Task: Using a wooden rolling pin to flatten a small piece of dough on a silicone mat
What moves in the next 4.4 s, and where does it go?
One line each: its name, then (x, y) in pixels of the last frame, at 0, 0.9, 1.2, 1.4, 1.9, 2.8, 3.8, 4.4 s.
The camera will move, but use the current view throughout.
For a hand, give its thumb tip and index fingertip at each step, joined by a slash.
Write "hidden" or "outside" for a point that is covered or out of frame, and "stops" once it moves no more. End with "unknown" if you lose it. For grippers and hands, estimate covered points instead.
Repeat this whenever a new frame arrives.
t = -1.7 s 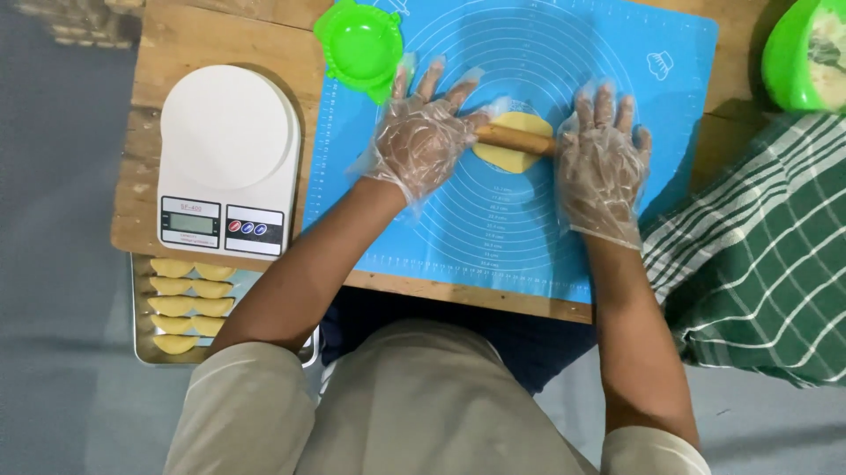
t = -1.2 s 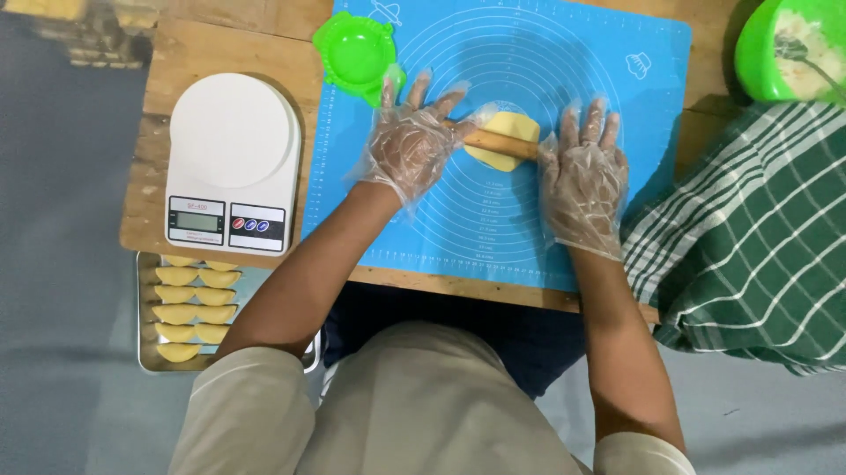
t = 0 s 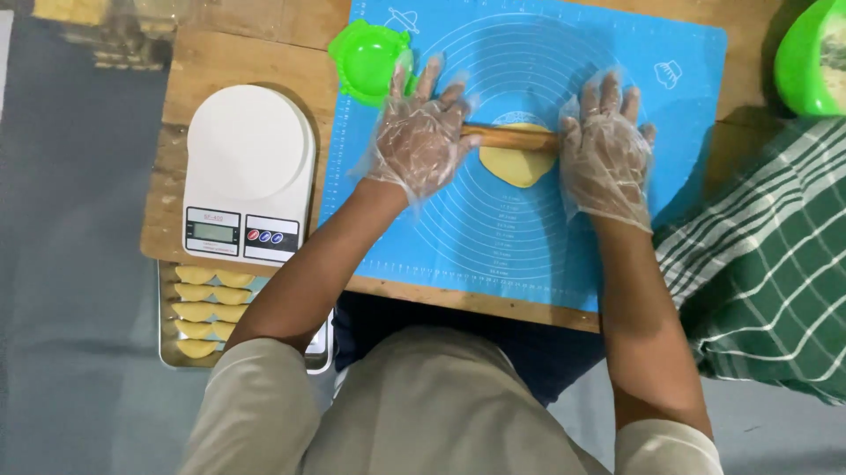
wooden rolling pin: (518, 139) (523, 167) (523, 178) (520, 184) (529, 148) (529, 161) (525, 195) (523, 167)
left hand: (484, 138)/(470, 102) (471, 176)/(482, 137) (469, 181)/(485, 156) (467, 198)/(470, 163) (482, 157)/(486, 124) (496, 163)/(521, 137) (473, 184)/(478, 157) (490, 138)/(480, 87)
right hand: (571, 120)/(594, 81) (568, 165)/(587, 121) (569, 184)/(588, 140) (569, 201)/(588, 161) (591, 124)/(606, 91) (583, 155)/(608, 116) (561, 221)/(583, 199) (565, 163)/(571, 127)

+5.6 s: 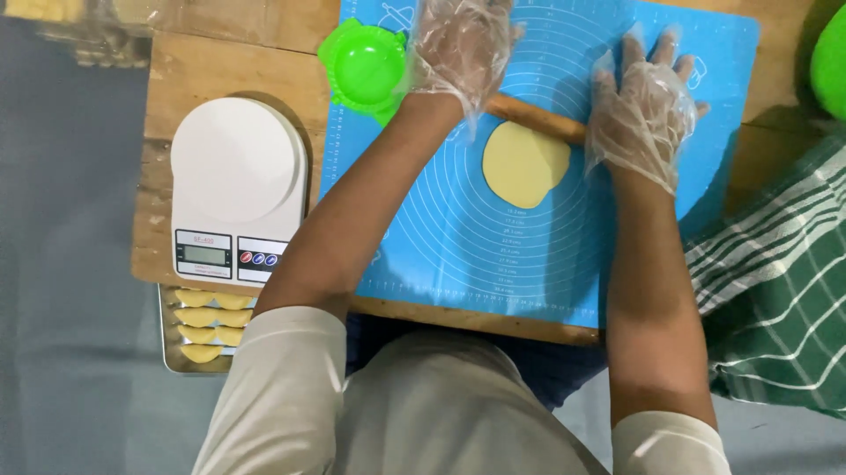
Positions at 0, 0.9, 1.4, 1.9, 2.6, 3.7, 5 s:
wooden rolling pin: (539, 120) (528, 143) (511, 181) (503, 204) (535, 149) (538, 178) (526, 211)
left hand: (516, 27)/(501, 19) (489, 128)/(491, 83) (433, 167)/(475, 132) (437, 197)/(452, 173) (480, 144)/(484, 127) (507, 171)/(527, 137) (476, 196)/(482, 170)
right hand: (603, 69)/(630, 36) (583, 111)/(621, 69) (551, 191)/(577, 144) (541, 242)/(557, 199) (591, 110)/(625, 60) (591, 172)/(619, 125) (571, 243)/(592, 210)

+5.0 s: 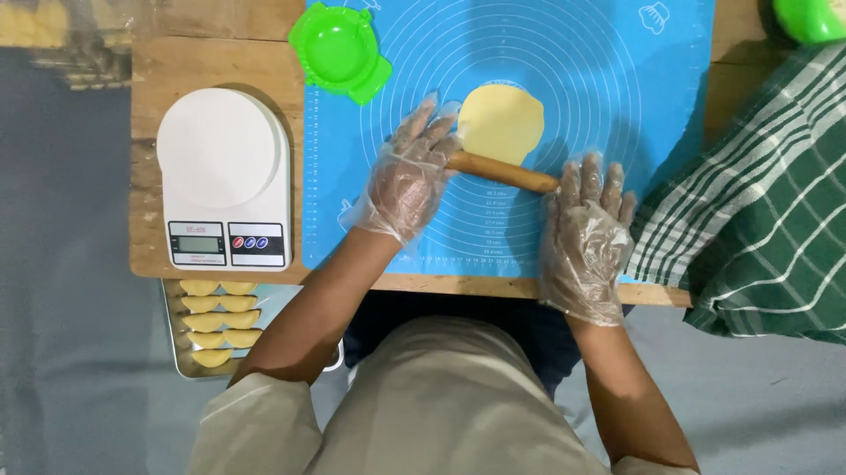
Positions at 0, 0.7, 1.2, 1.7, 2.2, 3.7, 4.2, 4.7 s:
wooden rolling pin: (506, 173) (504, 128) (507, 105) (517, 90) (517, 85) (490, 171) (505, 149) (527, 109)
left hand: (457, 165)/(460, 139) (466, 91)/(453, 41) (472, 35)/outside outside (465, 70)/(462, 47) (421, 169)/(432, 136) (467, 143)/(464, 108) (498, 53)/(494, 2)
right hand: (553, 198)/(571, 164) (548, 109)/(575, 60) (558, 67)/(586, 21) (570, 38)/outside (584, 30)/outside (535, 200)/(563, 160) (552, 156)/(581, 123) (575, 71)/(611, 26)

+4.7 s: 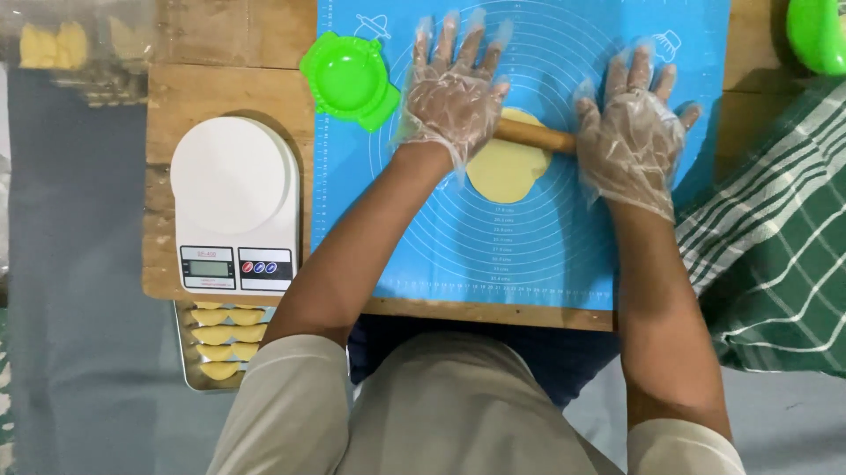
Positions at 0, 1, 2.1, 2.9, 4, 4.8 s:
wooden rolling pin: (535, 136) (547, 101) (500, 138) (497, 109) (541, 23) (674, 48)
left hand: (506, 82)/(502, 30) (513, 63)/(502, 54) (462, 87)/(447, 33) (425, 27)/outside (475, 64)/(468, 73) (506, 78)/(505, 89)
right hand: (584, 100)/(620, 54) (606, 27)/outside (536, 77)/(569, 28) (543, 23)/outside (576, 46)/(582, 53) (670, 66)/(659, 81)

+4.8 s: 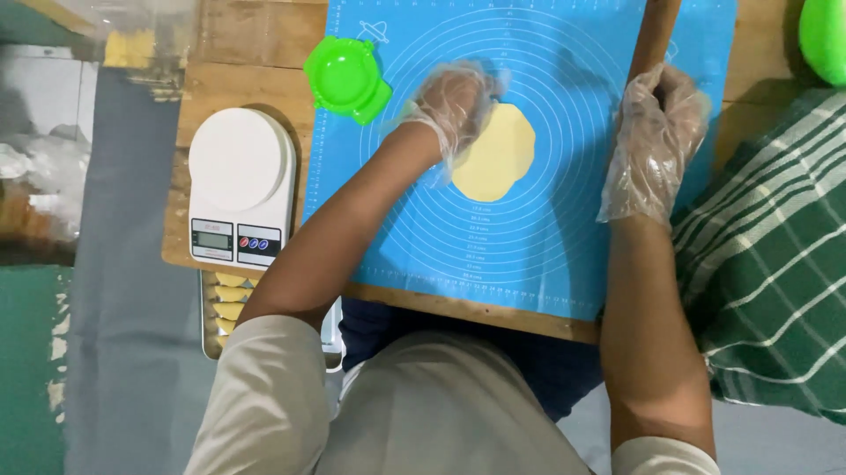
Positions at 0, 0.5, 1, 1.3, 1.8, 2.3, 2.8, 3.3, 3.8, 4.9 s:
wooden rolling pin: (649, 55) (679, 73) (701, 69) (695, 73) (687, 78) (686, 77) (683, 77) (678, 81) (626, 59) (500, 147)
flat yellow dough piece: (493, 152) (494, 156) (545, 93) (558, 103) (498, 143) (497, 143) (498, 144) (497, 142) (494, 150) (494, 150)
left hand: (490, 83)/(493, 94) (501, 124)/(498, 124) (542, 81)/(533, 80) (557, 87)/(556, 86) (460, 146)/(469, 143) (469, 156)/(475, 135) (478, 175)/(504, 154) (502, 191)/(514, 174) (481, 228)/(496, 165) (459, 139)/(467, 99)
right hand: (646, 74)/(635, 88) (682, 74)/(681, 77) (682, 68)/(691, 61) (687, 66)/(693, 62) (683, 65)/(688, 65) (680, 67)/(685, 68) (674, 69)/(684, 68) (670, 71)/(680, 70) (620, 83)/(619, 76) (543, 125)/(565, 77)

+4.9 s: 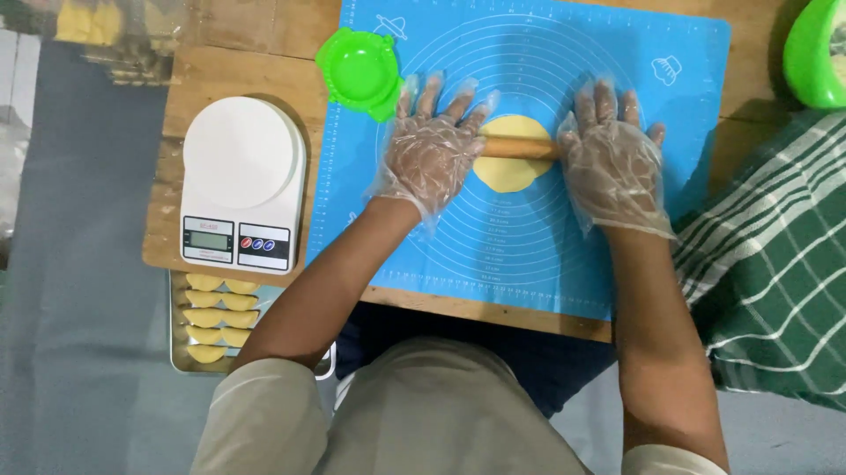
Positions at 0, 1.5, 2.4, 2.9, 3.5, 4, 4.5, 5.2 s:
wooden rolling pin: (521, 149) (515, 148) (523, 161) (520, 172) (524, 189) (521, 158) (522, 145) (509, 171)
left hand: (483, 140)/(489, 101) (507, 173)/(524, 144) (493, 157)/(507, 111) (478, 174)/(493, 130) (466, 193)/(477, 163) (465, 140)/(475, 124) (497, 104)/(506, 54) (451, 161)/(472, 119)
right hand: (566, 130)/(585, 85) (568, 135)/(586, 98) (558, 160)/(572, 116) (562, 178)/(565, 140) (564, 208)/(566, 172) (573, 165)/(594, 130) (564, 147)/(595, 110) (558, 196)/(565, 150)

